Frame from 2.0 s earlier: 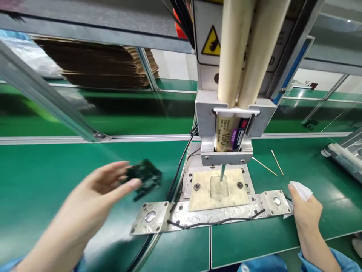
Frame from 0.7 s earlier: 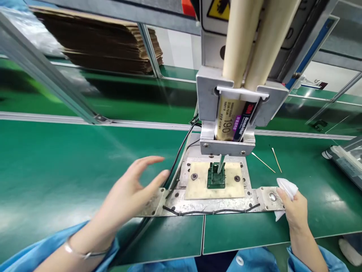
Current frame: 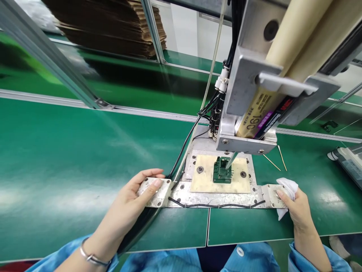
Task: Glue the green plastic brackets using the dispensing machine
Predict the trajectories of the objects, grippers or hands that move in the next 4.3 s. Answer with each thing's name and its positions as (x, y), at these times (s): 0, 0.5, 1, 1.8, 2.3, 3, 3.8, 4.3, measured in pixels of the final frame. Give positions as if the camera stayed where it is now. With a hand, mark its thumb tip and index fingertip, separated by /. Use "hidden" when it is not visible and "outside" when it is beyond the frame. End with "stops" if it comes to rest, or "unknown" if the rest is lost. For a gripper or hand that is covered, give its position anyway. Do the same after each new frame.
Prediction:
left hand: (164, 178)/(162, 173) (164, 179)/(162, 174) (167, 184)/(161, 165) (155, 176)/(162, 168) (160, 179)/(161, 170) (162, 183)/(162, 171) stops
right hand: (276, 190)/(278, 182) (276, 189)/(278, 182) (279, 188)/(283, 180) (284, 187)/(281, 179) (278, 186)/(277, 179) stops

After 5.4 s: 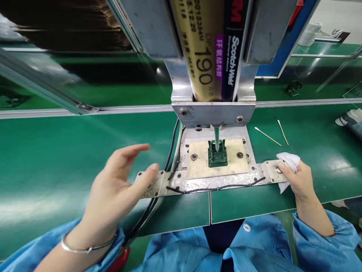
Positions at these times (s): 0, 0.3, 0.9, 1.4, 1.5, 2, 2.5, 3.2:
green plastic bracket: (217, 154) (217, 154) (211, 179) outside outside outside (207, 238) (216, 236)
white wiping cloth: (288, 163) (288, 163) (288, 163) (268, 253) (243, 269) (252, 259) (290, 242) hidden
left hand: (159, 166)/(148, 149) (216, 166)/(208, 139) (216, 164)/(216, 174) (205, 225)/(240, 249) (214, 232)/(228, 259) (214, 240)/(244, 259) outside/(188, 215) outside/(182, 238)
right hand: (278, 164)/(279, 157) (277, 164)/(278, 157) (278, 163)/(279, 157) outside/(247, 261) outside outside/(237, 268) (276, 247)/(267, 230) unknown

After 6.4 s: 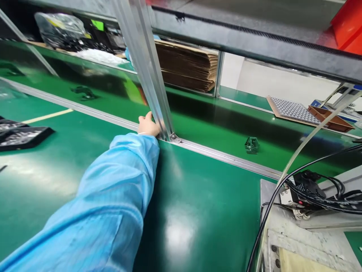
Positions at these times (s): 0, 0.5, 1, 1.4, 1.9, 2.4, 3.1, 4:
green plastic bracket: hidden (139, 130) (205, 200) outside outside stops

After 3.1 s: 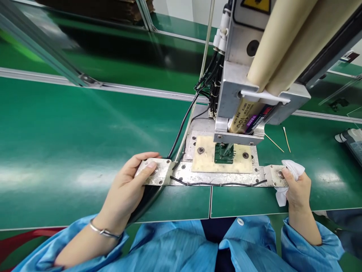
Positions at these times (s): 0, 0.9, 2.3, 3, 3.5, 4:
left hand: (157, 161)/(157, 155) (158, 162)/(156, 156) (159, 161)/(156, 157) (158, 162)/(156, 156) (159, 160)/(157, 156) (205, 162)/(193, 129)

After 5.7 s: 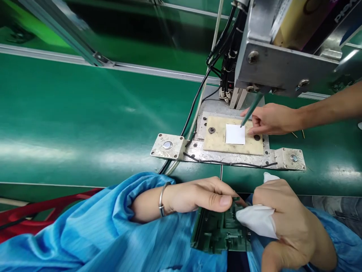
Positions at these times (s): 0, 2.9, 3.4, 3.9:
green plastic bracket: (222, 228) (181, 45) stops
white wiping cloth: (257, 219) (314, 160) (299, 157) (301, 157)
left hand: (235, 204)/(244, 222) (155, 65)/(154, 62) (166, 140)/(169, 134) (168, 140)/(169, 134)
right hand: (250, 137)/(243, 126) (305, 152)/(306, 152) (292, 156)/(294, 149) (294, 154)/(293, 149)

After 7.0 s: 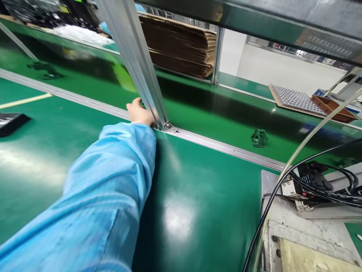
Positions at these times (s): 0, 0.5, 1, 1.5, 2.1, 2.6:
green plastic bracket: hidden (127, 118) (151, 185) outside (307, 256) (299, 249)

